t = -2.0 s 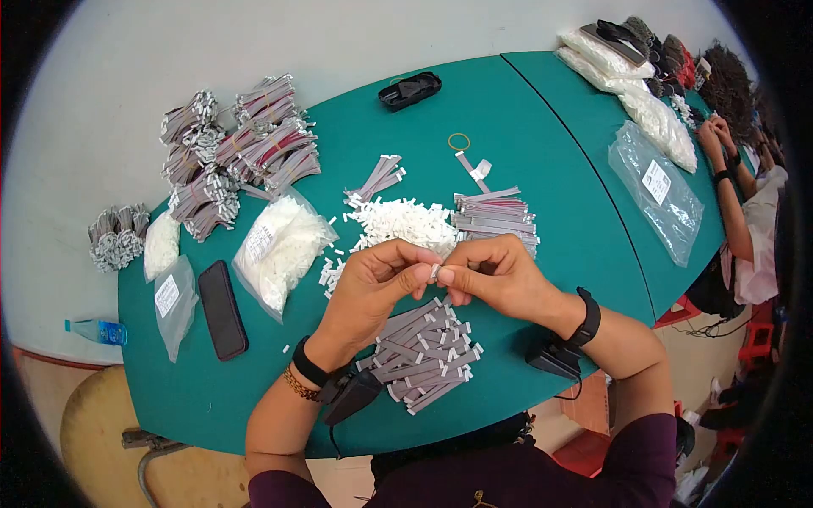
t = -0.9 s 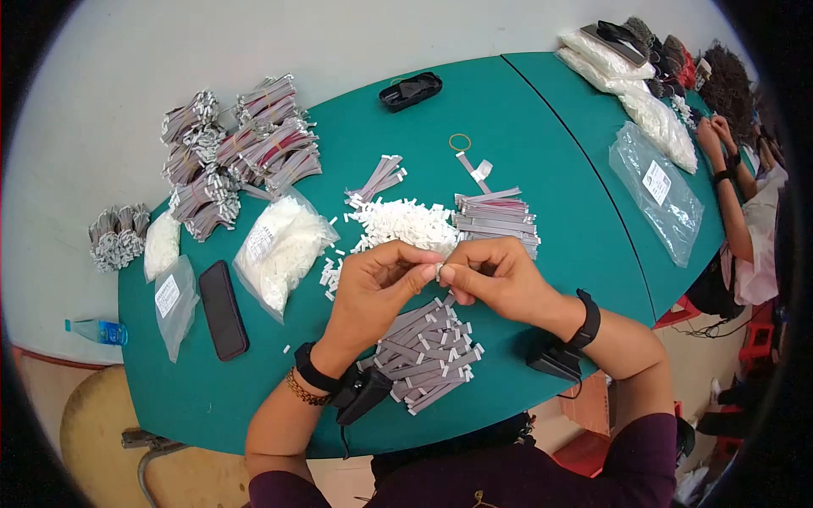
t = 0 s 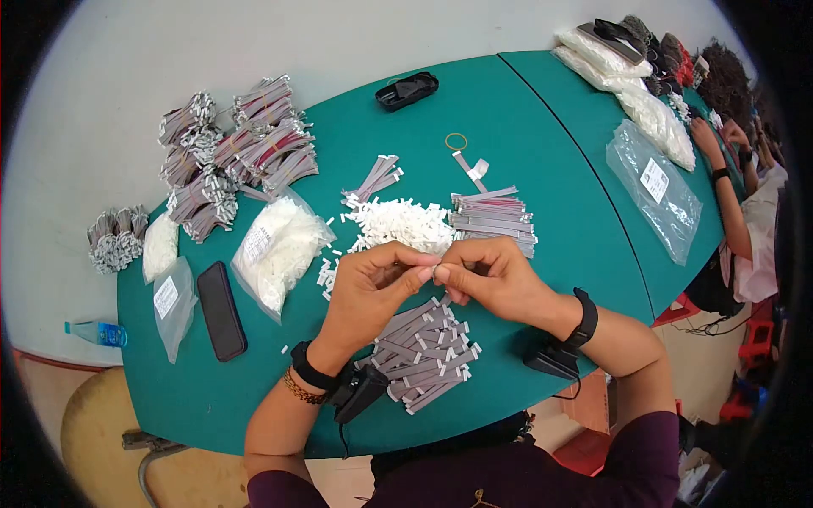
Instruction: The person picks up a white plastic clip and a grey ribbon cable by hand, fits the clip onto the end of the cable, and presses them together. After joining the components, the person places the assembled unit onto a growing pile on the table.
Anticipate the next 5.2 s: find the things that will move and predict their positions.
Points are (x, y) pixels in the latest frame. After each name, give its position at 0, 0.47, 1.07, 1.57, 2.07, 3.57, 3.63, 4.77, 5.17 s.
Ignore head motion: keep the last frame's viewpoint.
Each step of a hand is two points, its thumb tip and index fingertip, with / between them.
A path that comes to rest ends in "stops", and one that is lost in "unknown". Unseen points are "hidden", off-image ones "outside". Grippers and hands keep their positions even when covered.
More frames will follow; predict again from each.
grey ribbon cable: (442, 258) (434, 253) (430, 279) (431, 285) (412, 264) (381, 265) (382, 265) (415, 310) (423, 322)
left hand: (428, 269)/(435, 259) (421, 258)/(422, 276) (428, 265)/(416, 291) (431, 269)/(422, 298) (398, 243)/(395, 273) (396, 267)/(396, 256) (397, 267)/(398, 255) (407, 305)/(411, 292) (419, 326)/(424, 317)
right hand: (441, 272)/(443, 286) (442, 269)/(443, 284) (438, 282)/(442, 305) (433, 285)/(440, 307) (436, 277)/(438, 296) (424, 360)/(429, 342) (424, 359)/(431, 342) (487, 229)/(490, 222) (490, 226)/(494, 221)

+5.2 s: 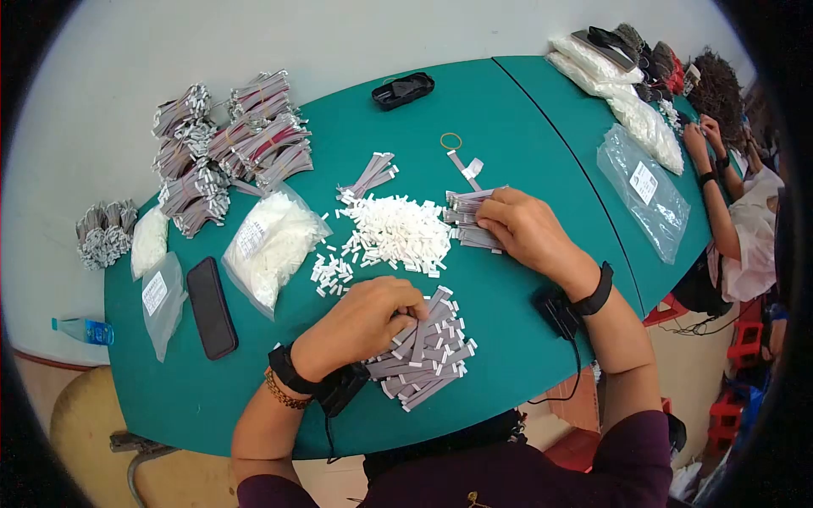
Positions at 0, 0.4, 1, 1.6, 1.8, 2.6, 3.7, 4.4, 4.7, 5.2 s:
grey ribbon cable: hidden (475, 222) (476, 240) (451, 302) (451, 300) (452, 308) (455, 303) (457, 303) (456, 282) (443, 298)
left hand: (416, 321)/(421, 311) (425, 325)/(412, 298) (417, 325)/(410, 300) (396, 319)/(404, 299) (387, 319)/(396, 296) (346, 344)/(345, 331) (358, 374)/(354, 365) (355, 373)/(346, 355) (352, 374)/(347, 351) (365, 359)/(364, 344)
right hand: (486, 222)/(490, 218) (489, 215)/(492, 211) (470, 253)/(464, 231) (455, 313)/(447, 302) (455, 313)/(441, 300) (456, 318)/(440, 303) (459, 315)/(442, 302) (457, 315)/(442, 303) (454, 294)/(446, 285) (453, 304)/(437, 298)

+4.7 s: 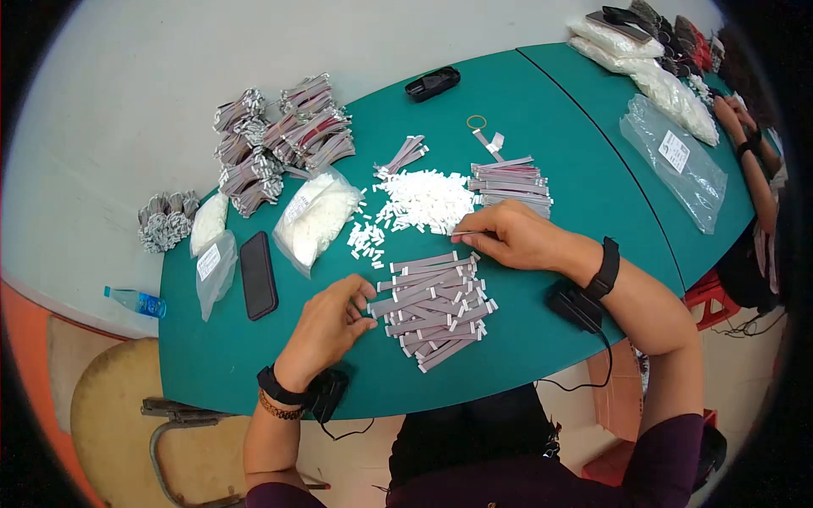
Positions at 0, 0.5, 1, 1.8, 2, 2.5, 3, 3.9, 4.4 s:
grey ribbon cable: (470, 234) (459, 251) (460, 253) (463, 262) (463, 254) (464, 243) (470, 226) stops
left hand: (372, 325)/(368, 300) (383, 309)/(382, 292) (436, 305)/(435, 261) (439, 352)/(444, 279) (440, 349)/(446, 280) (441, 346)/(445, 279) (433, 332)/(435, 248) (449, 200)/(452, 198) (447, 199)/(453, 200)
right hand: (468, 245)/(462, 239) (469, 257)/(454, 251) (465, 259)/(454, 253) (468, 271)/(462, 270) (467, 263)/(458, 258) (466, 250)/(459, 253) (462, 233)/(460, 242) (463, 205)/(458, 218) (459, 208)/(454, 223)

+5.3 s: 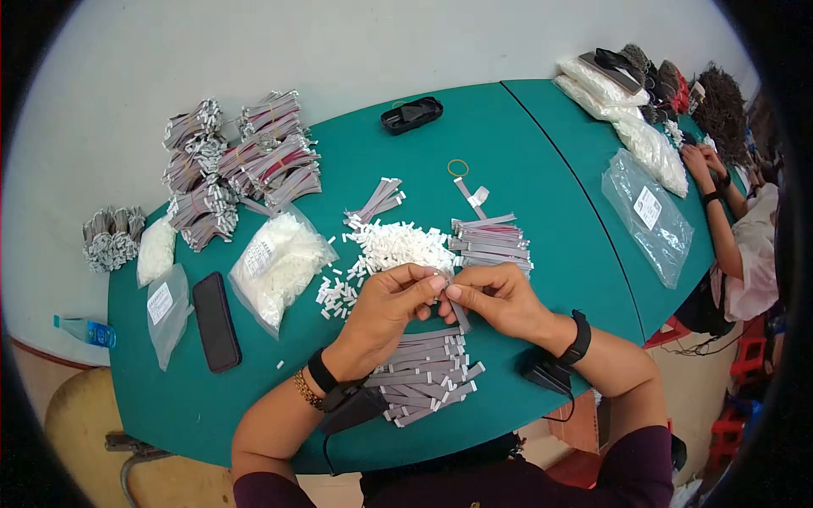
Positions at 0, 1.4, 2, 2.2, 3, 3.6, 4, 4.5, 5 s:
grey ribbon cable: (459, 312) (462, 315) (470, 309) (453, 290) (449, 275) (450, 276) (450, 283) (448, 279) (446, 288)
left hand: (439, 279)/(447, 285) (440, 285)/(442, 283) (439, 282)/(443, 280) (441, 282)/(442, 280) (425, 299)/(433, 289) (435, 292)/(433, 287) (441, 297)/(442, 289) (431, 288)/(438, 280) (433, 290)/(440, 281)

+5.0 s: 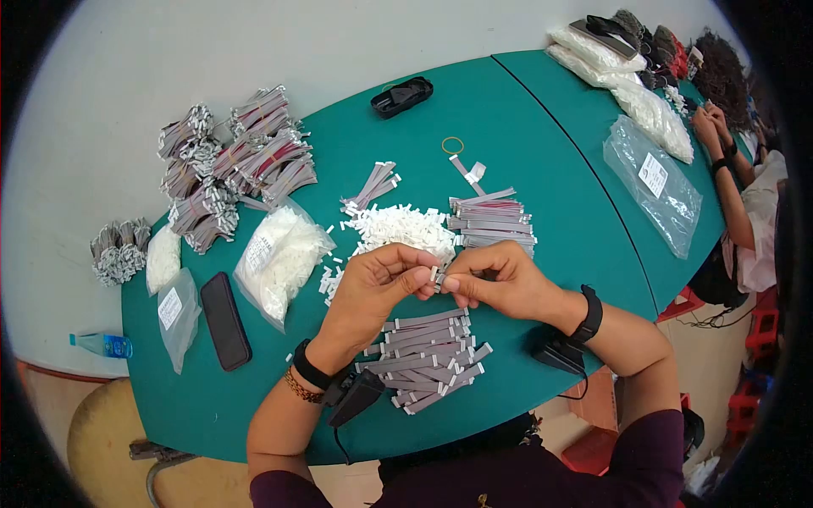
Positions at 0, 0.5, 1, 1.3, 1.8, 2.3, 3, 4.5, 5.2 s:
grey ribbon cable: (442, 269) (444, 270) (444, 272) (444, 272) (447, 273) (448, 275) (446, 277) (443, 288) (444, 287)
left hand: (428, 272)/(436, 263) (431, 275)/(440, 268) (432, 277)/(441, 269) (433, 276)/(441, 269) (435, 280)/(441, 271) (439, 283)/(443, 273) (440, 282)/(445, 271) (444, 284)/(429, 304) (440, 281)/(430, 301)
right hand: (450, 283)/(448, 294) (451, 284)/(448, 295) (451, 284)/(448, 295) (452, 284)/(450, 296) (452, 283)/(453, 298) (454, 286)/(455, 302) (451, 285)/(453, 303) (449, 293)/(456, 309) (452, 294)/(454, 310)

